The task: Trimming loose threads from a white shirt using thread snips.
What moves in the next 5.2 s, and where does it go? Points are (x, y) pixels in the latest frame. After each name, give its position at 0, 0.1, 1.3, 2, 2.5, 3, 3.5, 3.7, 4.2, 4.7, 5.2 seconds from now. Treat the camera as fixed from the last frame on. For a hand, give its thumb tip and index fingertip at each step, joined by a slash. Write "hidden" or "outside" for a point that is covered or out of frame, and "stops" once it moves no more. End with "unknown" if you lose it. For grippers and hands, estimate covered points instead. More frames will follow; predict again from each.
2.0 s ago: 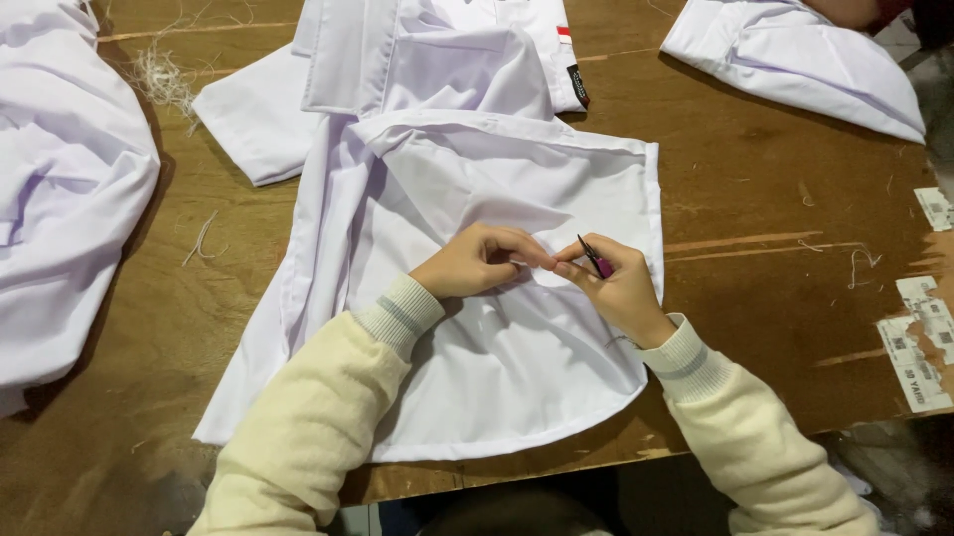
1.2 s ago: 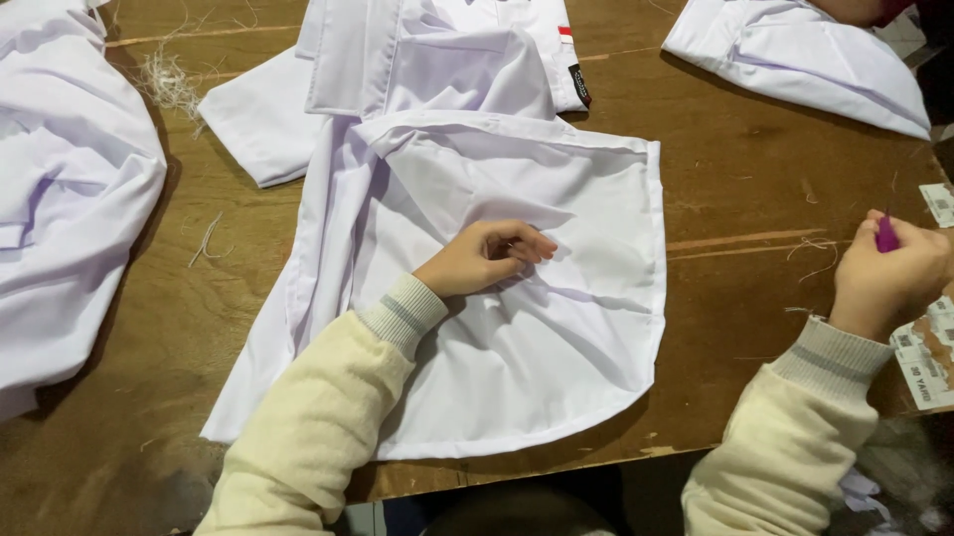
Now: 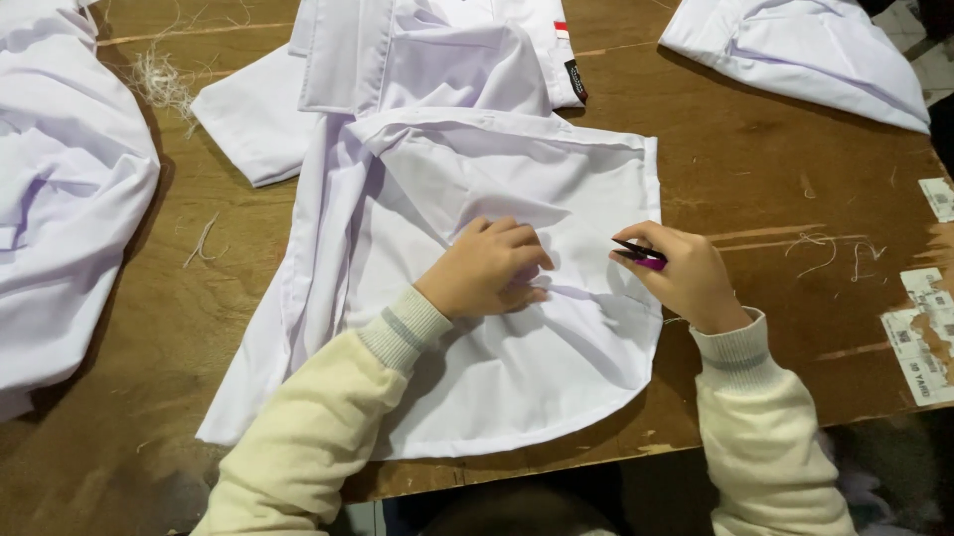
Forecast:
purple and black thread snips: (642, 255) (639, 257) (638, 249) (628, 249) (621, 250) (627, 248) (612, 263) (619, 255) (607, 256) (612, 255) (605, 272)
left hand: (544, 297)/(540, 271) (537, 280)/(528, 269) (547, 250)/(558, 235) (577, 280)/(573, 255) (571, 270)/(570, 266) (573, 271)/(567, 271) (565, 261)/(560, 260) (565, 260)/(555, 260) (549, 241)/(549, 244) (552, 249)/(554, 252) (558, 252)/(559, 255)
right hand: (618, 254)/(616, 236) (619, 258)/(619, 243) (597, 265)/(622, 229) (593, 268)/(609, 238) (589, 270)/(604, 240) (591, 258)/(608, 236) (583, 281)/(603, 241) (585, 278)/(606, 236) (571, 261)/(595, 239) (585, 259)/(601, 234) (574, 267)/(588, 253)

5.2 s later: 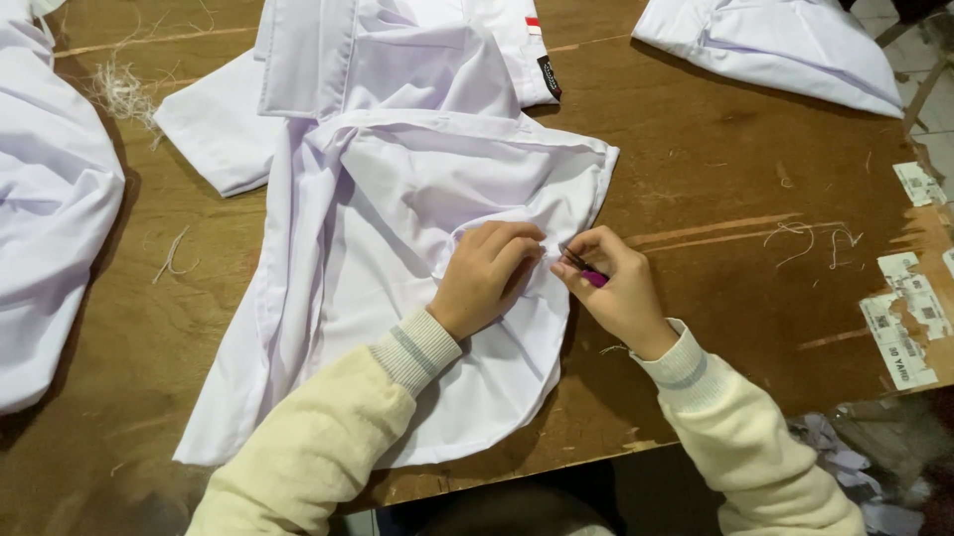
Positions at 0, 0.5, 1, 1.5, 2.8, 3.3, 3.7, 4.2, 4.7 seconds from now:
purple and black thread snips: (586, 270) (578, 271) (582, 266) (591, 275) (572, 272) (571, 271) (586, 270) (584, 266) (603, 253)
left hand: (537, 252)/(537, 255) (541, 261)/(540, 263) (541, 277)/(541, 266) (541, 276)/(542, 260) (546, 274)/(544, 260) (548, 275)/(545, 263) (542, 262)/(540, 247) (530, 259)/(530, 234) (537, 261)/(534, 246)
right hand: (555, 266)/(568, 251) (554, 270)/(563, 253) (557, 268)/(556, 248) (573, 281)/(572, 260) (575, 269)/(573, 265) (577, 267)/(573, 267) (575, 268)/(574, 254) (572, 267)/(570, 251) (584, 252)/(575, 233)

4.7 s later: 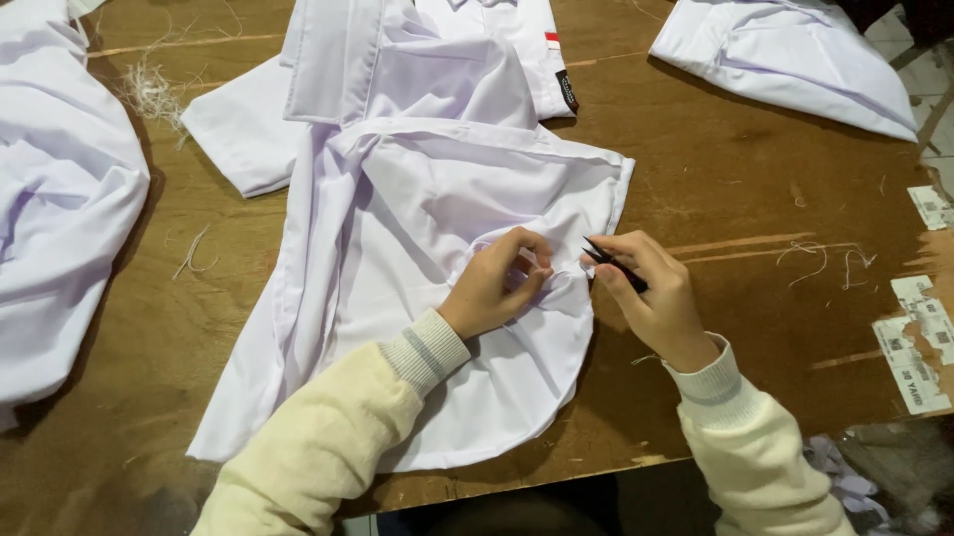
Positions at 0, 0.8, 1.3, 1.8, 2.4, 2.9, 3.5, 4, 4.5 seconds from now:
purple and black thread snips: (614, 265) (602, 278) (597, 292) (593, 294) (592, 296) (594, 298) (633, 264) (610, 283) (879, 265)
left hand: (548, 270)/(546, 255) (549, 282)/(551, 268) (547, 279)/(553, 267) (549, 276)/(554, 268) (553, 278)/(555, 270) (553, 279)/(554, 272) (541, 269)/(548, 259) (557, 282)/(560, 265) (525, 275)/(530, 276)
right hand: (596, 263)/(587, 244) (583, 277)/(575, 259) (576, 293)/(571, 282) (573, 295)/(569, 282) (570, 297)/(567, 286) (572, 298)/(568, 291) (602, 262)/(601, 244) (571, 277)/(576, 275) (864, 247)/(854, 265)

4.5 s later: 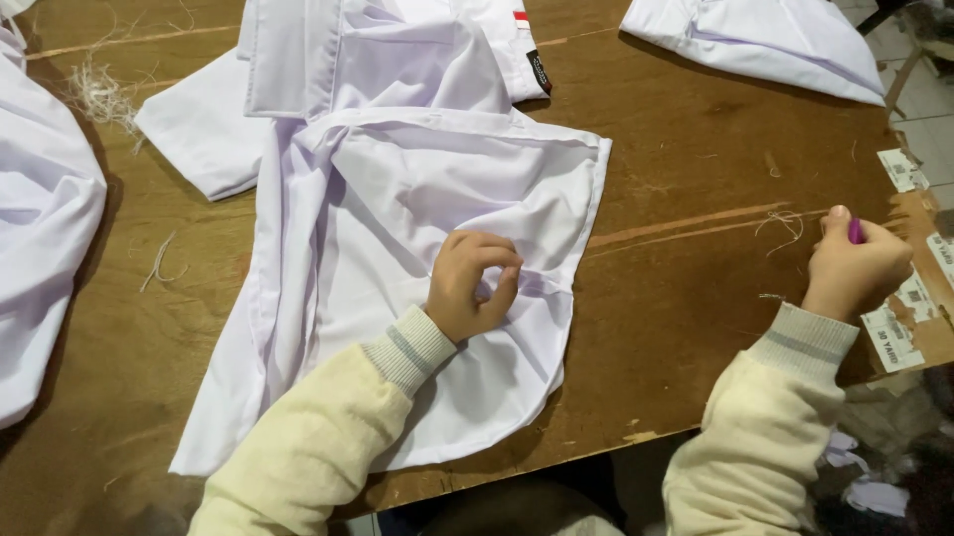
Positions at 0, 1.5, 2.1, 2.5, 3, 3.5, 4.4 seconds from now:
white collared shirt: (401, 213) (406, 220) (408, 224) (416, 228) (426, 228) (430, 219) (454, 218)
purple and black thread snips: (856, 231) (868, 225) (785, 224) (526, 310) (686, 210) (712, 238) (692, 112)
left hand: (509, 264)/(514, 265) (535, 416)/(515, 430) (495, 335)/(472, 301) (338, 249)/(284, 185) (290, 220)/(275, 171) (437, 290)/(436, 259) (462, 320)/(481, 324)
right hand: (840, 214)/(832, 232) (852, 199)/(850, 212) (770, 184)/(769, 186) (517, 314)/(523, 281) (664, 202)/(674, 196) (685, 219)/(671, 189) (681, 115)/(684, 118)

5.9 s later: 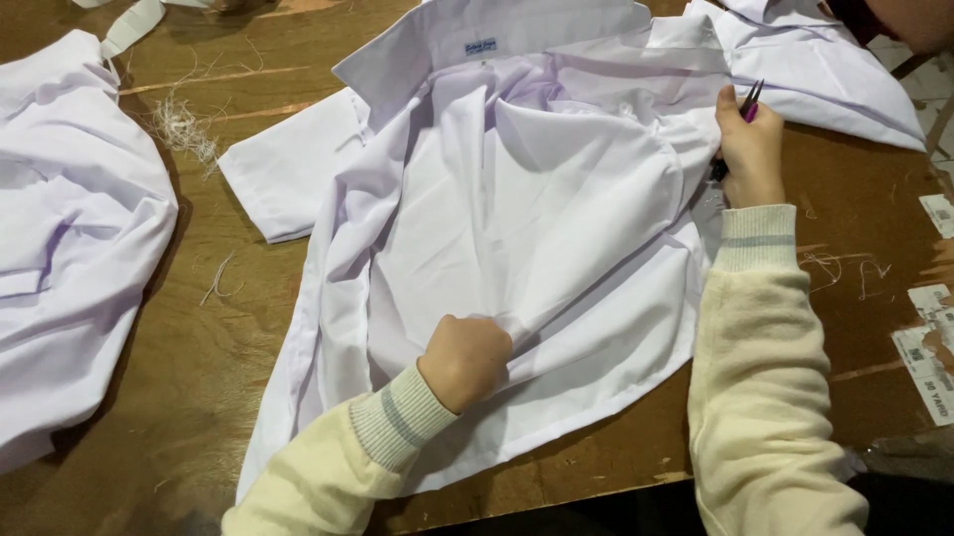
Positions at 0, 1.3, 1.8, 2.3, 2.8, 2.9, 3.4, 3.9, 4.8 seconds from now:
white collared shirt: (514, 238) (516, 232) (502, 234) (508, 235) (497, 243) (495, 245) (498, 243) (494, 252) (515, 256)
purple and black thread snips: (747, 113) (772, 171) (785, 193) (768, 210) stops
left hand: (489, 358)/(484, 372) (321, 202)/(309, 208) (304, 201)/(307, 208) (292, 219)/(347, 207) (323, 211)/(343, 156) (322, 210)/(346, 166) (341, 184)/(345, 165) (323, 182)/(339, 146) (378, 210)/(370, 182)
right hand: (724, 83)/(731, 121) (747, 192)/(773, 196) (764, 177)/(795, 156) (410, 345)/(393, 316) (470, 380)/(450, 393) (496, 368)/(439, 371) (457, 461)/(458, 479) (633, 434)/(619, 429) (517, 457)/(508, 435)

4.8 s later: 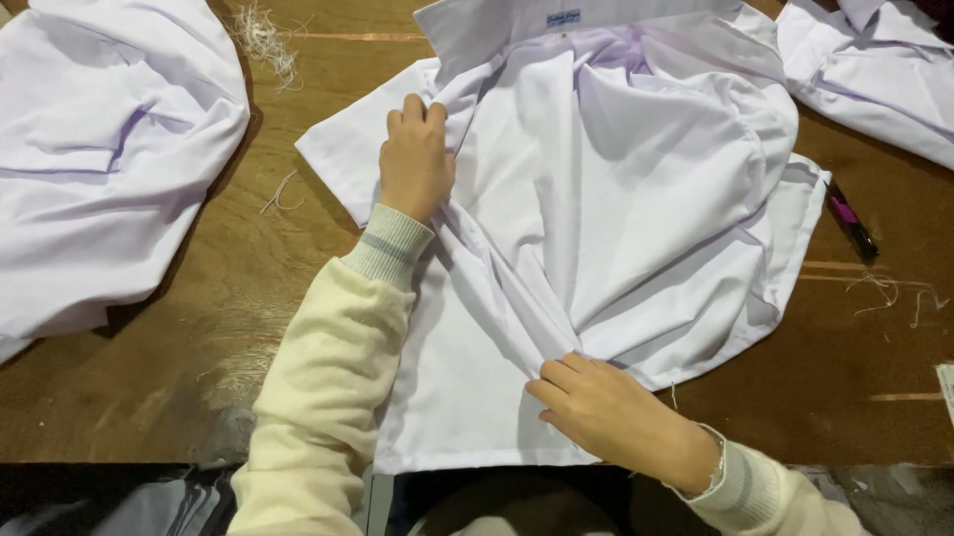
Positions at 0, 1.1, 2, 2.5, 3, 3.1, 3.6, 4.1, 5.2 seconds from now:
purple and black thread snips: (851, 220) (851, 220) (851, 220) (851, 220) (844, 208) (840, 205) (839, 161) (508, 233) (527, 213)
left hand: (441, 154)/(440, 124) (437, 145)/(441, 153) (453, 129)/(439, 140) (497, 195)/(470, 184) (501, 281)/(477, 230) (493, 280)/(479, 229) (468, 271)/(469, 225) (467, 269)/(460, 226) (466, 268)/(476, 233)
right hand: (544, 415)/(540, 392) (489, 354)/(533, 329) (574, 394)/(556, 353) (596, 382)/(584, 326) (841, 219)/(860, 208) (843, 215)/(853, 213) (813, 175)/(847, 161) (485, 243)/(486, 233) (498, 228)/(498, 229)

